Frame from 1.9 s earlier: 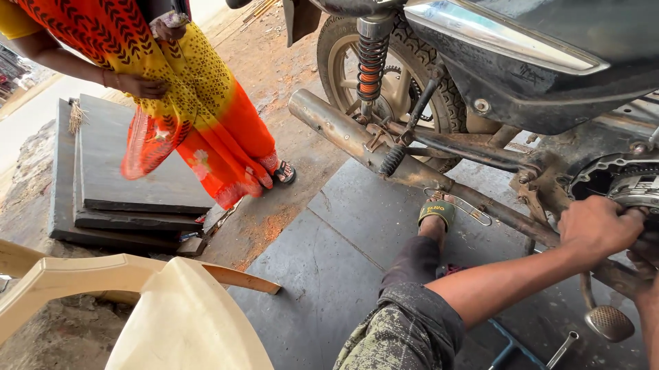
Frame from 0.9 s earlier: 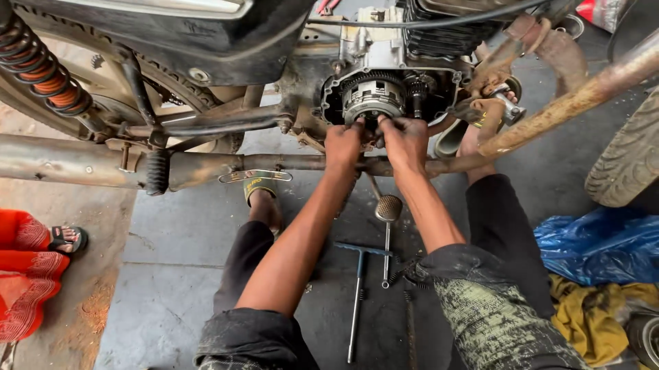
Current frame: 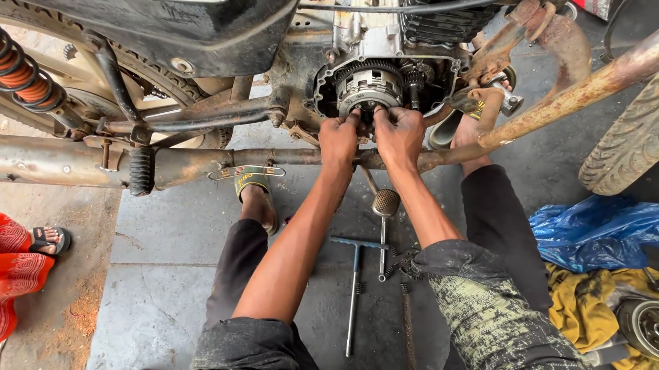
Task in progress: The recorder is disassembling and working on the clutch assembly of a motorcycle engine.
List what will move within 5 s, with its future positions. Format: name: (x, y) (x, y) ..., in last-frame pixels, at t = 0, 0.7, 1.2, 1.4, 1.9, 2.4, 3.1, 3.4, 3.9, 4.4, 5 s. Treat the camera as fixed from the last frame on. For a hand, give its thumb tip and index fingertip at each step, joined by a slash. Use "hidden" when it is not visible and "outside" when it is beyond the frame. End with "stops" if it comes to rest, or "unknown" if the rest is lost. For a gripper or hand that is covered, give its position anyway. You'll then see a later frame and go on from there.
left hand: (356, 110)/(362, 126) (360, 116)/(365, 130) (368, 117)/(372, 130) (364, 115)/(368, 128) (359, 113)/(354, 126) (356, 113)/(352, 125) (355, 117)/(349, 122) (358, 113)/(348, 118) (358, 113)/(348, 120) (362, 112)/(352, 119) (365, 111)/(354, 116)
right hand: (379, 107)/(382, 124) (380, 111)/(383, 128) (381, 110)/(393, 125) (381, 109)/(388, 123) (383, 116)/(380, 125) (375, 117)/(375, 137) (376, 113)/(376, 135) (378, 114)/(373, 131) (379, 116)/(373, 127) (377, 120)/(373, 131) (376, 123)/(370, 128)

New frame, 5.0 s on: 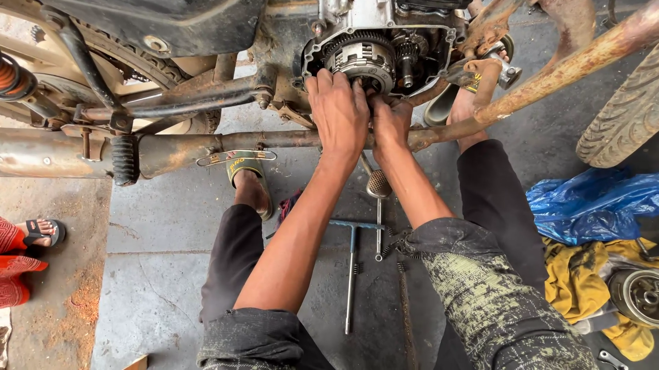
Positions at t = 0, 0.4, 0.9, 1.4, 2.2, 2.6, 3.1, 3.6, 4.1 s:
left hand: (358, 81)/(347, 87) (359, 80)/(346, 86) (359, 82)/(349, 86) (358, 82)/(347, 87) (356, 85)/(347, 87) (356, 86)/(348, 88) (357, 85)/(344, 93) (345, 87)/(338, 99) (343, 88)/(340, 103)

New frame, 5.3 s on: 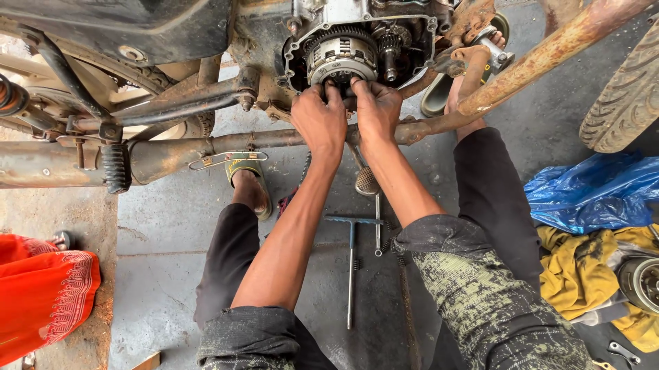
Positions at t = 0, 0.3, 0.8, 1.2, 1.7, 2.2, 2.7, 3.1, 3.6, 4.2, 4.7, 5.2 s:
left hand: (331, 84)/(325, 101) (330, 84)/(329, 99) (330, 80)/(326, 96) (329, 80)/(326, 96) (333, 78)/(325, 92) (332, 77)/(326, 86) (331, 78)/(323, 93) (325, 80)/(316, 91) (328, 79)/(317, 92) (331, 81)/(319, 89) (308, 86)/(307, 76) (305, 81)/(302, 73)
right hand: (353, 78)/(349, 88) (354, 78)/(352, 97) (357, 80)/(353, 97) (351, 79)/(346, 97) (357, 81)/(348, 95) (354, 83)/(347, 96) (356, 80)/(354, 103) (352, 77)/(356, 100) (365, 69)/(369, 68) (369, 60)/(372, 63) (367, 56)/(376, 57) (365, 58)/(369, 51)

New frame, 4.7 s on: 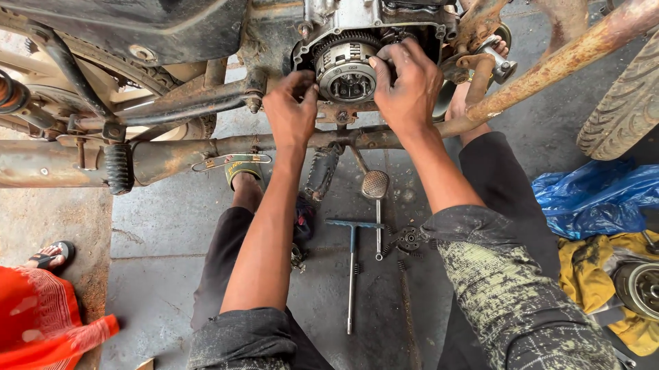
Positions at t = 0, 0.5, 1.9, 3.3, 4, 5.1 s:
left hand: (312, 85)/(312, 75) (311, 79)/(308, 71) (323, 81)/(308, 67) (327, 76)/(308, 75) (330, 87)/(303, 83) (293, 163)/(276, 160)
right hand: (375, 57)/(384, 58) (372, 59)/(377, 52) (378, 75)/(381, 47) (372, 78)/(392, 53) (370, 68)/(412, 23) (369, 99)/(360, 108)

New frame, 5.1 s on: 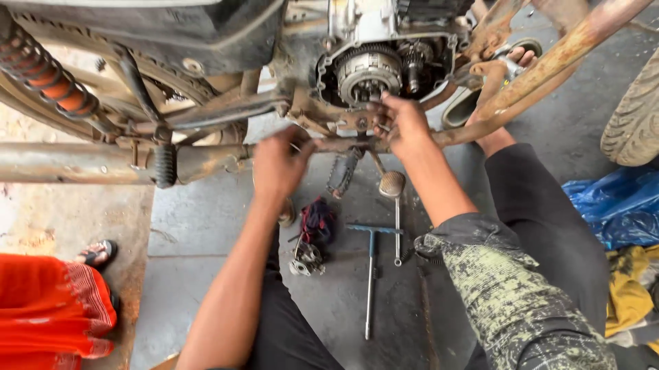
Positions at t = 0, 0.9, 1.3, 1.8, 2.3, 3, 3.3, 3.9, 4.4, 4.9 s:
left hand: (318, 139)/(304, 137) (342, 143)/(328, 137) (342, 144)/(327, 138) (343, 144)/(330, 138) (364, 111)/(350, 119) (364, 108)/(349, 120) (355, 104)/(350, 113) (345, 118)/(342, 124) (343, 121)/(336, 128) (342, 128)/(334, 129)
right hand: (385, 92)/(376, 101) (380, 100)/(379, 107) (380, 102)/(379, 112) (383, 100)/(383, 109) (382, 96)/(378, 112) (375, 106)/(376, 112) (373, 108)/(373, 118) (363, 101)/(365, 109) (360, 95)/(358, 105) (363, 97)/(363, 98)

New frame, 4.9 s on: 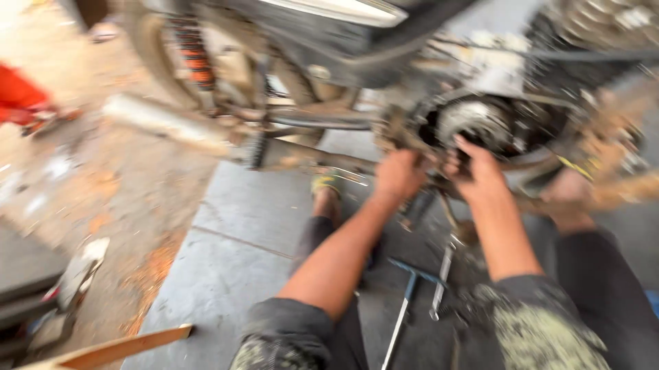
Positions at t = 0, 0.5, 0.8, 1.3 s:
round metal clutch assembly: (474, 126) (460, 130) (454, 126) (454, 126)
right hand: (459, 140)/(458, 142) (445, 141)/(446, 146) (445, 155)/(443, 155) (527, 231)/(523, 238)

